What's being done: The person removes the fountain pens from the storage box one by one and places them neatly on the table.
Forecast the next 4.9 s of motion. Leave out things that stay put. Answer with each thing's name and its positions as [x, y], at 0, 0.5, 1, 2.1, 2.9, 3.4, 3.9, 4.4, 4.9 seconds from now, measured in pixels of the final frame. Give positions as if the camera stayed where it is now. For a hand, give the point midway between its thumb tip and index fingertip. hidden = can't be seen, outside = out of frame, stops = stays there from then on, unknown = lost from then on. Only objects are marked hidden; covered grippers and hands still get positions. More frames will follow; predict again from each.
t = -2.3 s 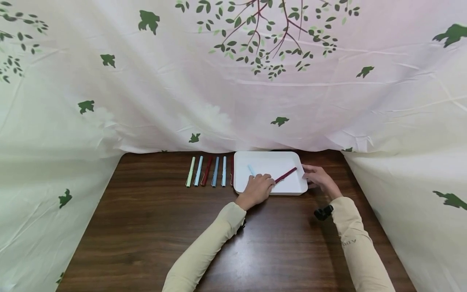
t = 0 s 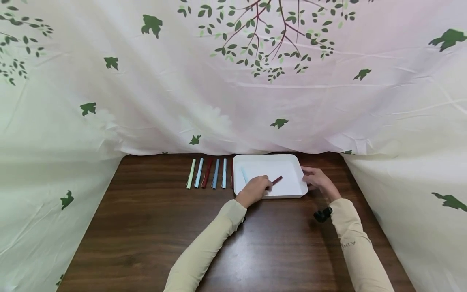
dark red fountain pen: [271, 184] [266, 185] [260, 164] [199, 164] [184, 174] stops
light blue fountain pen: [247, 178] [255, 175] hidden [250, 182] stops
left hand: [274, 193] [268, 186] [262, 169] [201, 167] [184, 173] [184, 174] [183, 173] [196, 162] [228, 161]

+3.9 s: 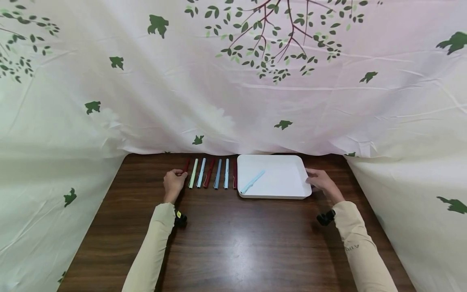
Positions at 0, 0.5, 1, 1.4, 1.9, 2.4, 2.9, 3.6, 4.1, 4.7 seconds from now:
light blue fountain pen: [252, 182] [252, 182] [252, 182] [252, 182] [256, 182] [257, 184] [256, 183] [254, 182] [254, 182] [251, 172]
left hand: [186, 172] [199, 161] [231, 161] [255, 178] [261, 189] [260, 187] [259, 185] [259, 189] [258, 189] [254, 175]

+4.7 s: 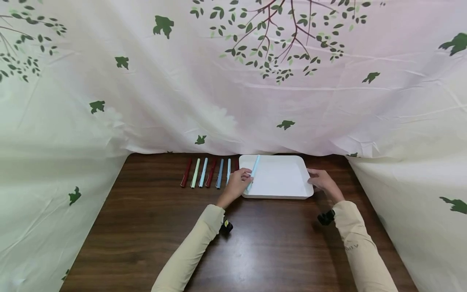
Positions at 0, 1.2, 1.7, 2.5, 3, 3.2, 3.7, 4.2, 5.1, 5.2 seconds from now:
light blue fountain pen: [253, 172] [216, 163] [202, 160] [190, 166] [181, 169] stops
left hand: [256, 175] [219, 167] [204, 164] [190, 169] [181, 173] [178, 173] [178, 175] [179, 174] [176, 173] [175, 173]

